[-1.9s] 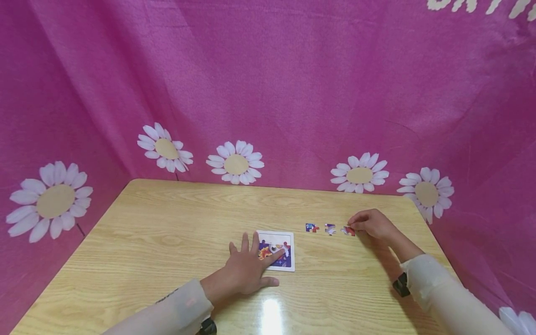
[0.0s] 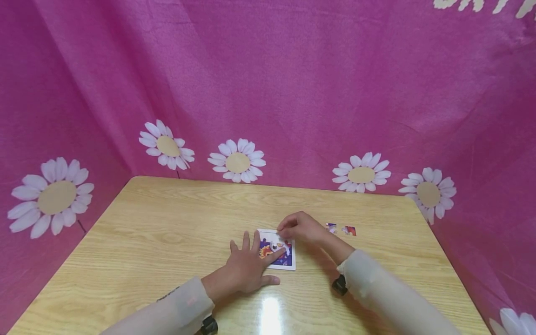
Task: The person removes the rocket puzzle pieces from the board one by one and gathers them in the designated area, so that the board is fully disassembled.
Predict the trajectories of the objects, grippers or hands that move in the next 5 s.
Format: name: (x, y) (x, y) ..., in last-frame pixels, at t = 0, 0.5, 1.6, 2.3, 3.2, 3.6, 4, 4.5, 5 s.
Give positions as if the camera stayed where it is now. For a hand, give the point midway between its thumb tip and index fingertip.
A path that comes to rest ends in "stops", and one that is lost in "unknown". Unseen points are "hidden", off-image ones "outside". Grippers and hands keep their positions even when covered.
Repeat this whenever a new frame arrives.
right hand: (283, 229) (281, 232) (281, 233) (278, 233) (267, 235) stops

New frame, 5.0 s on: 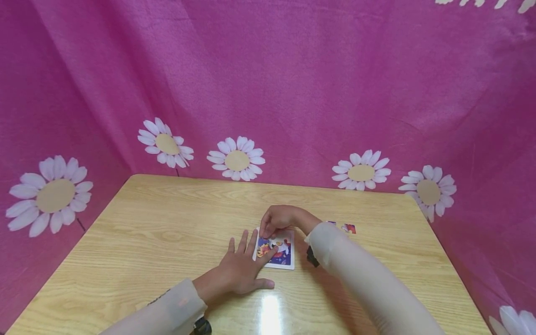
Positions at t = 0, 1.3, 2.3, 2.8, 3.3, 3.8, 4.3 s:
purple and orange flame puzzle piece: (263, 244) (268, 239) (298, 241) (311, 242) stops
right hand: (267, 234) (271, 228) (297, 229) (310, 230) (313, 232) stops

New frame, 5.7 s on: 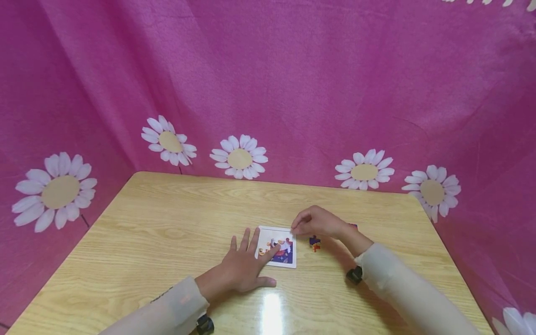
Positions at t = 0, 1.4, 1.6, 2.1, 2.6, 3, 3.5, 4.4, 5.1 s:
right hand: (295, 228) (275, 229) (276, 230) (275, 233) stops

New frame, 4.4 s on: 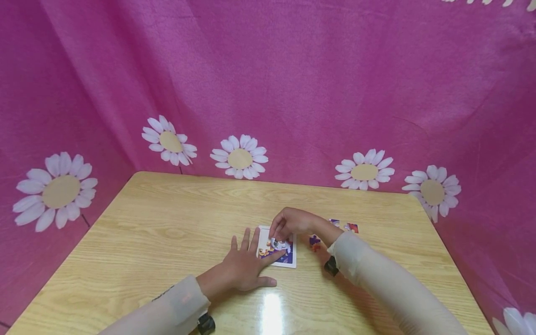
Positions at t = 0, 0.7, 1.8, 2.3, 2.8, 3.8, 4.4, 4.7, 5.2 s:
rocket window puzzle piece: (277, 245) (278, 244) (282, 242) (296, 244) (315, 246) (337, 246) stops
right hand: (277, 235) (277, 235) (283, 232) (295, 235) (312, 236) (333, 236) stops

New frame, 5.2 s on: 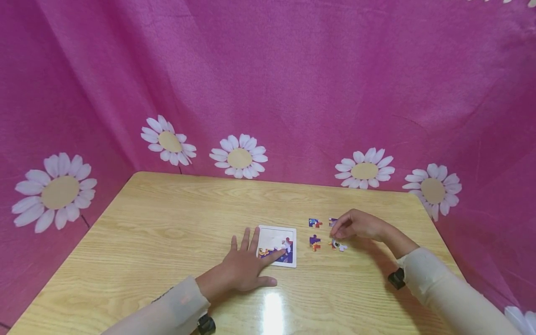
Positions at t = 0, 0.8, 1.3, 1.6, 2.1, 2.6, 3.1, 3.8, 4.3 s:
right hand: (334, 232) (313, 230) (295, 229) (289, 229) stops

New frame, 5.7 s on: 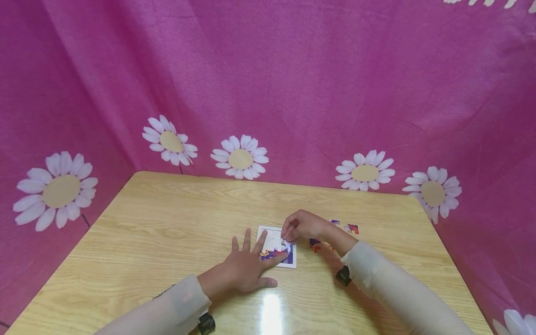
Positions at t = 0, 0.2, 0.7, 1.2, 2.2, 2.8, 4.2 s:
purple and white puzzle piece: (287, 245) (287, 245) (288, 242) (294, 241) (318, 241) (337, 244) (359, 249)
right hand: (287, 235) (288, 234) (289, 230) (294, 229) (318, 228) (335, 230) (355, 236)

